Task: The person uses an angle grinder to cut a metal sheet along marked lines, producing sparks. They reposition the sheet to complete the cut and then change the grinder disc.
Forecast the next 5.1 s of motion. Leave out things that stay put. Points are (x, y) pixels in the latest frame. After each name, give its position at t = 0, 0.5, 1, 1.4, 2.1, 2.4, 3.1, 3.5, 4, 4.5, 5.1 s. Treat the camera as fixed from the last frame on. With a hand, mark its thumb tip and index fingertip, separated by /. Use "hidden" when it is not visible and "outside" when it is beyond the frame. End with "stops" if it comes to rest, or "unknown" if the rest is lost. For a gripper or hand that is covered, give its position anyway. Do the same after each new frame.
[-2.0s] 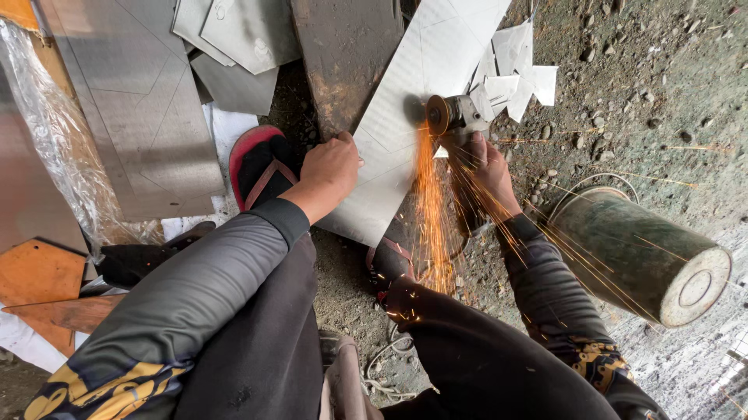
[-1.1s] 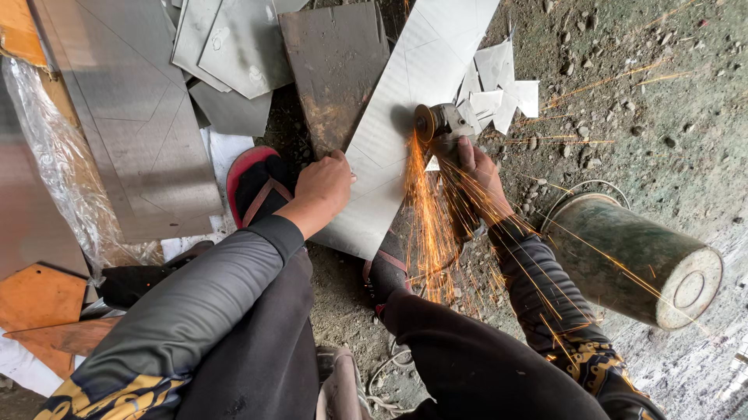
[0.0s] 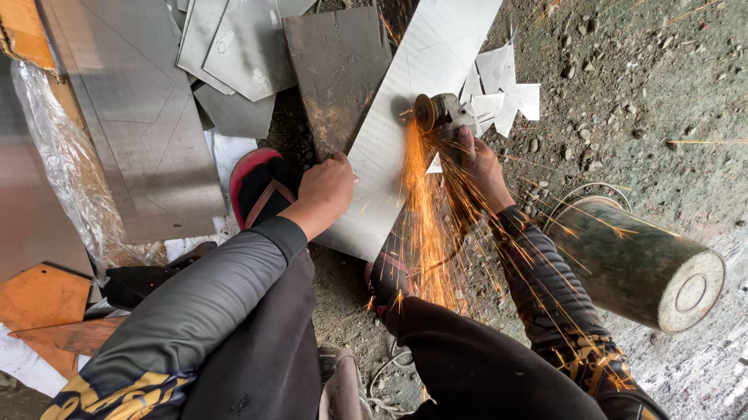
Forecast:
angle grinder: (451, 145) (451, 135) (451, 130) (450, 126) (450, 119) (451, 113) (450, 103) (449, 96) (450, 90) (450, 86) (448, 78)
right hand: (464, 128)/(454, 147) (465, 119)/(455, 131) (464, 116)/(450, 133) (463, 111)/(449, 129) (458, 102)/(447, 118) (460, 99)/(450, 115) (462, 89)/(453, 107) (464, 80)/(451, 101) (463, 69)/(450, 92) (461, 64)/(449, 89) (458, 56)/(446, 83)

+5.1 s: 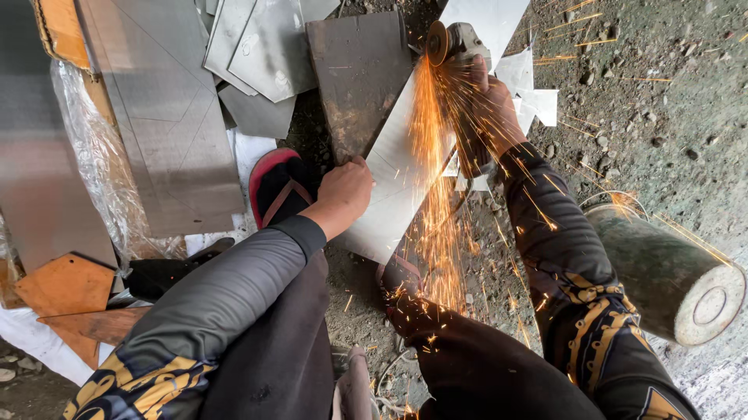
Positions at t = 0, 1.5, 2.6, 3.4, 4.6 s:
angle grinder: (466, 82) (468, 217) (469, 208) (468, 210) (470, 204)
long silver metal sheet with marked lines: (421, 113) (421, 135) stops
left hand: (373, 182)/(357, 173) (362, 174)/(385, 141) stops
right hand: (478, 60)/(464, 87) (481, 207)/(478, 217) (479, 199)/(475, 204) (482, 202)/(475, 207) (484, 196)/(475, 203)

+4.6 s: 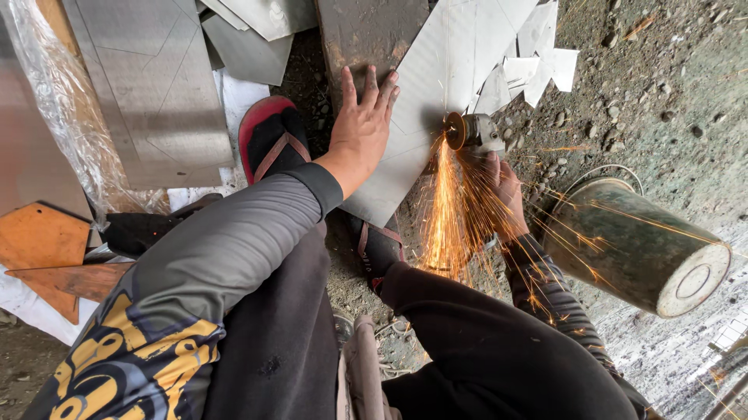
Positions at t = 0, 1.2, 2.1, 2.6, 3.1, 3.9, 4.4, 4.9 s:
right hand: (494, 156)/(482, 164) (494, 153)/(479, 160) (493, 155)/(487, 161) (495, 149)/(488, 156) (495, 145)/(478, 158) (495, 143)/(483, 154) stops

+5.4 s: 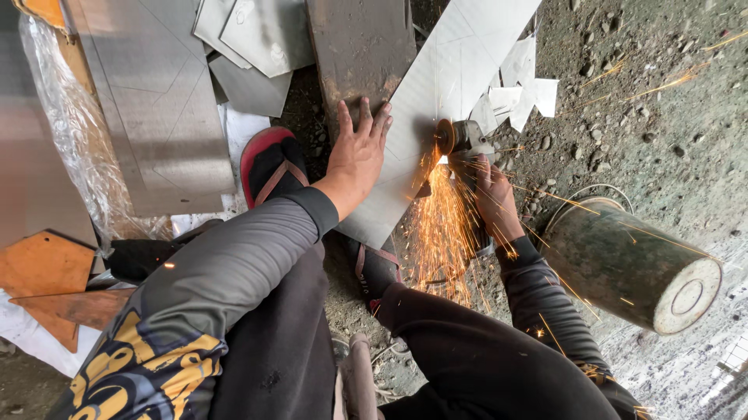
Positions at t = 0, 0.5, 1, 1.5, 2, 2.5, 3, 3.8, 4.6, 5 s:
angle grinder: (469, 169) (468, 164) (467, 164) (467, 163) (468, 161) (471, 159) (471, 156) (474, 155) (477, 148) (477, 143)
long silver metal sheet with marked lines: (430, 99) (432, 95) (431, 95) (431, 95) (432, 95) (434, 94) (435, 94) (439, 92) (445, 96) (446, 92)
right hand: (482, 157)/(474, 169) (485, 152)/(474, 162) (483, 152)/(472, 163) (482, 148)/(478, 166) (485, 146)/(475, 164) (485, 144)/(477, 161) (485, 142)/(482, 160) (489, 139)/(479, 157) (485, 133)/(474, 148) (493, 129)/(469, 140)

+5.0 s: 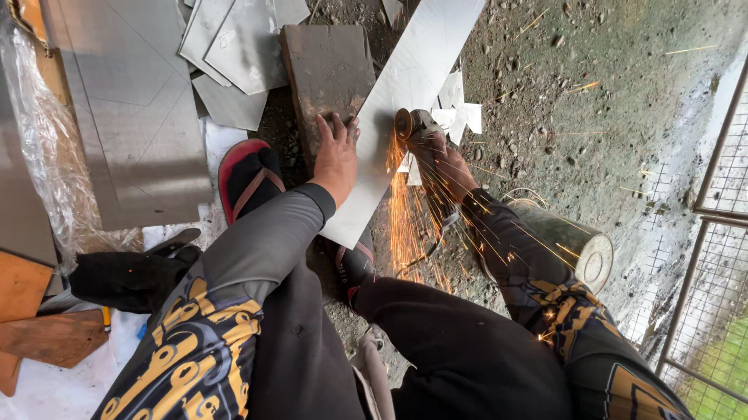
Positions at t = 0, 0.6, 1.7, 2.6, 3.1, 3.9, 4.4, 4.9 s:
angle grinder: (428, 152) (428, 156) (406, 146) (417, 161) (416, 152) stops
long silver metal sheet with marked lines: (397, 107) (405, 107) (400, 89) (401, 100) stops
left hand: (344, 160)/(357, 127) (345, 155)/(359, 123) (329, 154)/(346, 117) (326, 169)/(347, 130) stops
right hand: (440, 137)/(420, 150) (440, 140)/(427, 161) (418, 139)/(418, 154) (427, 142)/(424, 165) (419, 150)/(422, 150) (430, 139)/(422, 161) stops

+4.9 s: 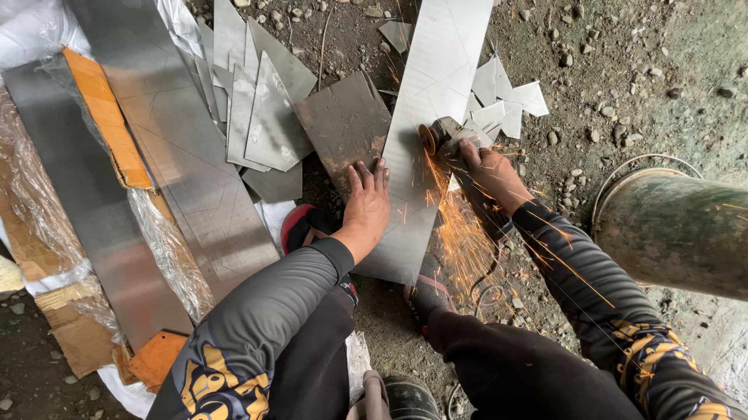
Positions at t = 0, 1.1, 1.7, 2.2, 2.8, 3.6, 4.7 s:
angle grinder: (464, 161) (461, 153) (462, 156) (461, 156) (461, 151) (461, 145) (460, 152)
left hand: (375, 203)/(385, 167) (376, 203)/(385, 168) (376, 202)/(387, 171) (374, 213)/(385, 178) (374, 212)/(384, 178) (374, 213)/(385, 178) (375, 219)/(384, 186)
right hand: (466, 142)/(474, 163) (460, 138)/(466, 157) (463, 137)/(475, 158) (461, 136)/(473, 160) (463, 134)/(472, 158) (453, 140)/(467, 143) (460, 133)/(471, 155)

